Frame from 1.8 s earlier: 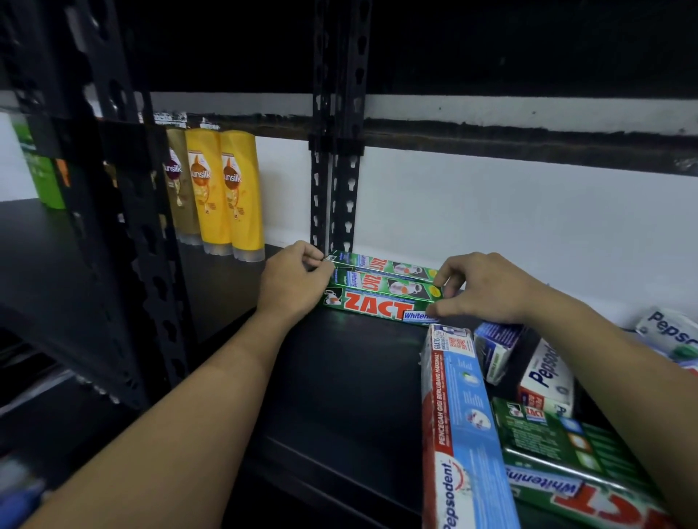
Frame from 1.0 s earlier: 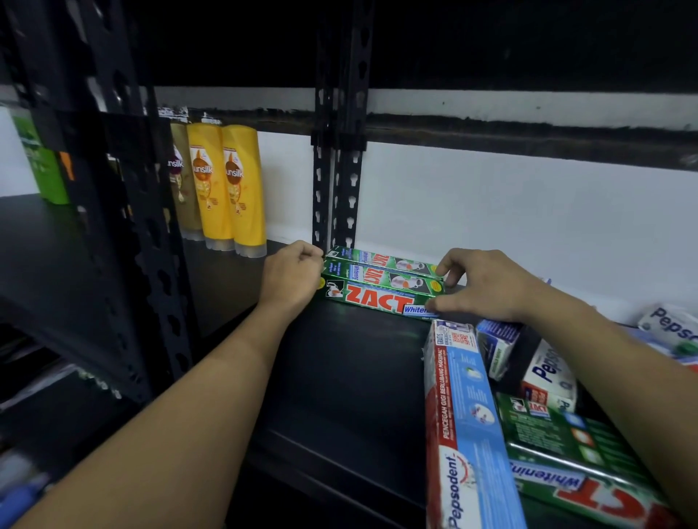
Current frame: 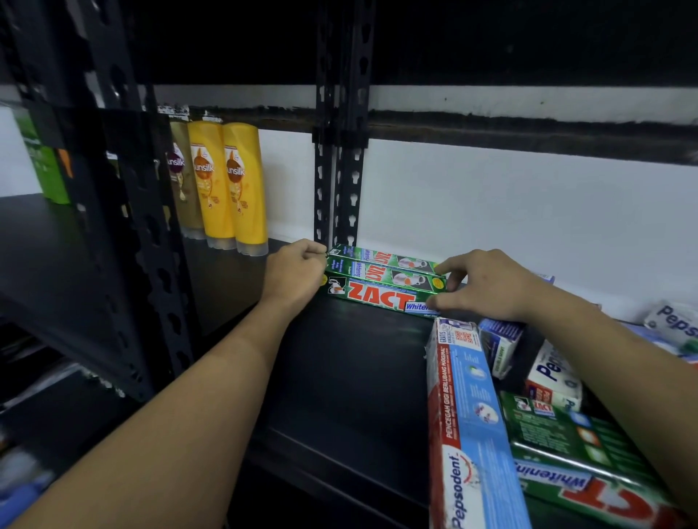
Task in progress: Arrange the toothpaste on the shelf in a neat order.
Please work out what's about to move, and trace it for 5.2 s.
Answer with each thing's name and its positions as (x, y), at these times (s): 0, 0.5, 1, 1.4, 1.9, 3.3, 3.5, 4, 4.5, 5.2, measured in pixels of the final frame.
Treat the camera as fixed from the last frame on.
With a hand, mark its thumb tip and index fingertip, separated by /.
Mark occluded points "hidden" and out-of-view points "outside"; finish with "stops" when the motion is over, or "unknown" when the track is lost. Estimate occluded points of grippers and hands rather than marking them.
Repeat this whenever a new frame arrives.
green Zact Whitening toothpaste box: (591, 464) (591, 464) (591, 464) (591, 464) (608, 467) (437, 302) (392, 314) (370, 353) (370, 352) (376, 312)
left hand: (318, 255)/(328, 250) (319, 257)/(328, 252) (316, 258)/(331, 253) (324, 252)/(323, 247) (445, 311)/(441, 297) (371, 294)/(337, 238) (305, 279)/(291, 260) (290, 334)/(267, 303) (302, 304)/(274, 315) (300, 284)/(299, 278)
right hand: (425, 296)/(434, 265) (425, 296)/(433, 269) (427, 298)/(435, 273) (448, 284)/(453, 251) outside/(692, 463) (530, 414)/(516, 320) (460, 383)/(465, 299) (435, 439)/(445, 342) (449, 417)/(478, 373) (437, 337)/(459, 317)

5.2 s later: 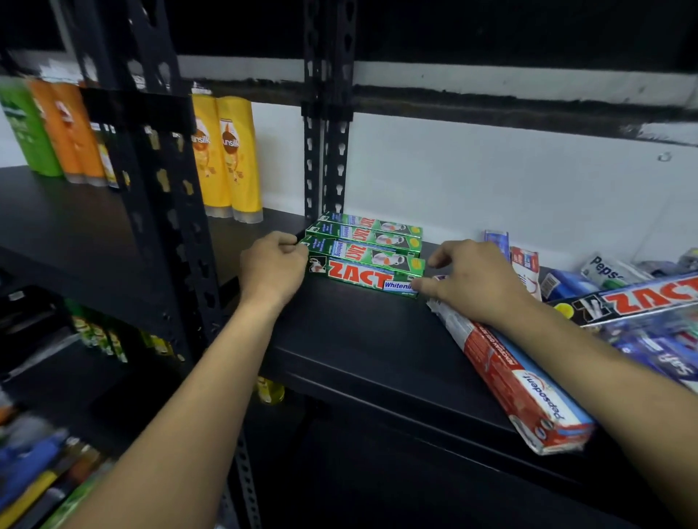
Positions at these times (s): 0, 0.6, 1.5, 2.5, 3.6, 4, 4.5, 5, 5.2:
green Zact Whitening toothpaste box: outside outside outside outside outside outside outside outside (687, 233)
blue, red and white Pepsodent box: (513, 371) (513, 371) (513, 371) (513, 371) (533, 374) (540, 380) (568, 379) (600, 391) (600, 391)
black Zact Smokers toothpaste box: (638, 303) (638, 303) (638, 303) (638, 303) (655, 332) (616, 345) (632, 356) stops
left hand: (297, 242)/(295, 238) (294, 242)/(289, 237) (289, 244)/(290, 238) (295, 241)/(292, 238) (582, 344)/(539, 277) (592, 330)/(550, 278) (600, 313)/(570, 290) outside/(679, 254) outside/(684, 241)
right hand: (412, 281)/(430, 266) (427, 267)/(419, 259) (428, 273)/(413, 264) (428, 273)/(415, 267) outside (651, 393)/(650, 367) outside outside outside

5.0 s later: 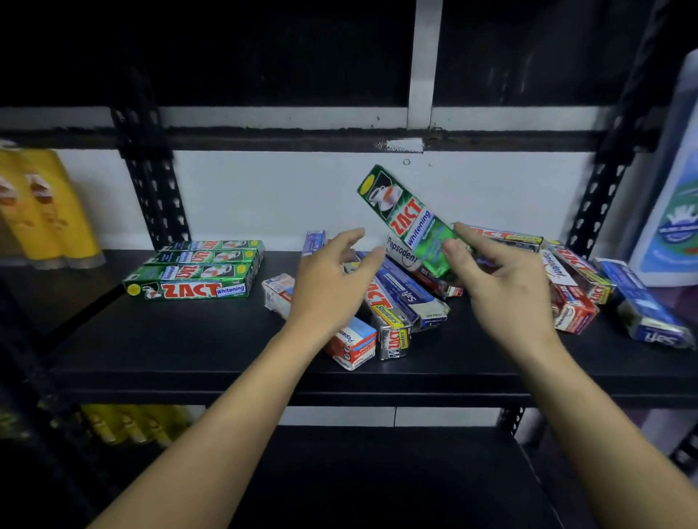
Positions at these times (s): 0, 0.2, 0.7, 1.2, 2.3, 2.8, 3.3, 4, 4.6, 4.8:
green Zact Whitening toothpaste box: (412, 221) (341, 219) (227, 281) (183, 332) (176, 306) (174, 301) stops
blue, red and white Pepsodent box: (325, 325) (325, 325) (299, 311) (289, 307) (314, 316) stops
left hand: (382, 248)/(369, 231) (360, 215)/(352, 224) (226, 292)/(223, 259) (168, 344)/(189, 314) (131, 296)/(121, 289) (129, 291)/(113, 289) (126, 289)/(111, 285) (125, 282)/(112, 285) (130, 287)/(112, 285) (129, 288)/(112, 285)
right hand: (449, 241)/(457, 224) (372, 261)/(375, 226) (299, 341)/(293, 319) (310, 313)/(302, 309) (237, 313)/(234, 309) (226, 322)/(228, 295) (222, 325)/(227, 291) stops

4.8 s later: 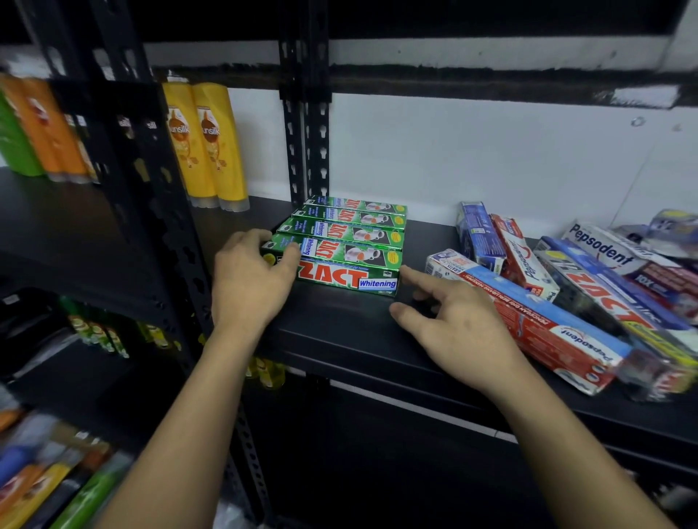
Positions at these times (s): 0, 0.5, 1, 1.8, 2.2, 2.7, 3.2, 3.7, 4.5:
blue, red and white Pepsodent box: (529, 320) (529, 320) (541, 324) (535, 320) (533, 318) (537, 321) (548, 321) (498, 308) (480, 305)
black Zact Smokers toothpaste box: (605, 305) (607, 309) (610, 313) (619, 319) (625, 323) (625, 323) (640, 319) (682, 327) outside
blue Safi toothpaste box: (480, 237) (480, 237) (480, 237) (481, 225) (518, 216) (683, 272) outside stops
white and red Pepsodent box: (523, 260) (523, 260) (523, 260) (523, 260) (523, 260) (523, 260) (523, 260) (523, 260) (517, 283)
left hand: (291, 240)/(271, 234) (385, 272)/(373, 241) (548, 302)/(518, 275) (550, 305)/(462, 246) (554, 304)/(465, 249) (548, 302)/(494, 268) (638, 384)/(571, 304) (537, 367)/(523, 314) (507, 351)/(474, 282)
right hand: (393, 300)/(396, 259) (556, 266)/(531, 246) (635, 311)/(601, 296) (473, 246)/(482, 251) (561, 190)/(535, 214) outside (662, 343)/(638, 302) (652, 326)/(645, 324) (534, 334)/(548, 285)

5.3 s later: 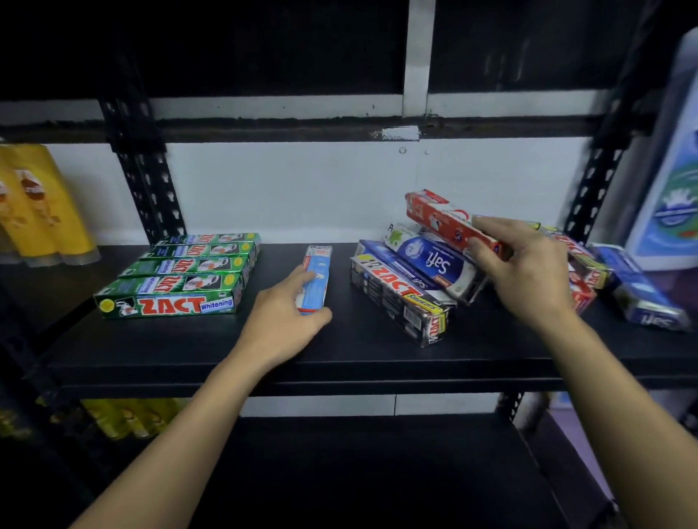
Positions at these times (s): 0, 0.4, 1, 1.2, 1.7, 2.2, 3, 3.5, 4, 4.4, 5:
blue, red and white Pepsodent box: (313, 280) (312, 279) (311, 299) (308, 294) (282, 291) (278, 292) (308, 246) (309, 242) stops
black Zact Smokers toothpaste box: (399, 297) (399, 297) (374, 278) (374, 278) (382, 279) (405, 290) stops
white and red Pepsodent box: (458, 226) (459, 240) (459, 232) stops
left hand: (324, 309)/(318, 271) (326, 298)/(312, 279) (298, 290)/(288, 281) (321, 322)/(302, 294) (285, 302)/(268, 289) (268, 291)/(255, 294) (219, 276)/(215, 259) (223, 280)/(216, 260) stops
right hand: (474, 242)/(472, 221) (486, 266)/(474, 240) (367, 315)/(351, 294) (375, 312)/(362, 301) (391, 308)/(366, 297) (282, 320)/(266, 285) (271, 258)/(286, 242) (294, 249)/(292, 233) (295, 245)/(296, 237) (290, 245)/(290, 224) (266, 261)/(275, 233)

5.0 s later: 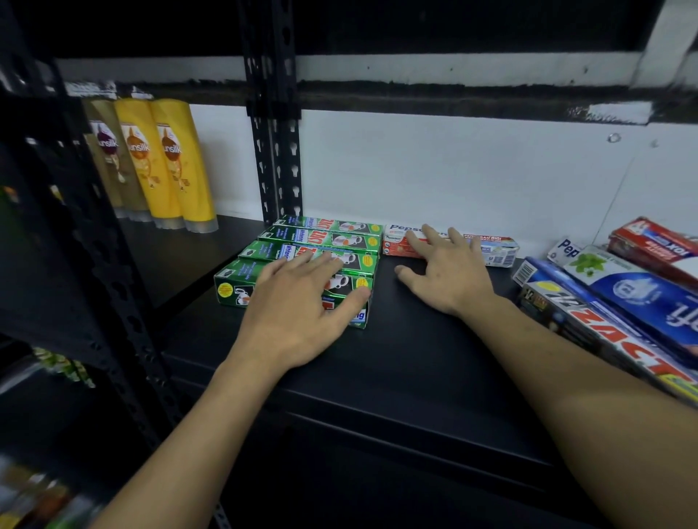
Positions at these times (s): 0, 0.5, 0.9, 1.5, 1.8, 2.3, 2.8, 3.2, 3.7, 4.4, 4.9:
white and red Pepsodent box: (660, 249) (660, 249) (660, 249) (676, 270) (670, 274) (620, 244) (465, 310) (467, 342) (448, 332) (425, 339) (418, 332)
left hand: (366, 288)/(346, 257) (370, 292)/(348, 258) (376, 297)/(348, 262) (425, 300)/(389, 271) (419, 301)/(383, 275) (417, 295)/(380, 279) (377, 293)/(373, 267) (378, 290)/(372, 267) (377, 287)/(370, 273) stops
right hand: (398, 264)/(409, 230) (399, 264)/(410, 223) (445, 265)/(443, 228) outside outside outside/(684, 204) (491, 317)/(477, 295) (533, 360)/(492, 339) (496, 365)/(451, 336) (477, 382)/(441, 346) (475, 380)/(430, 316)

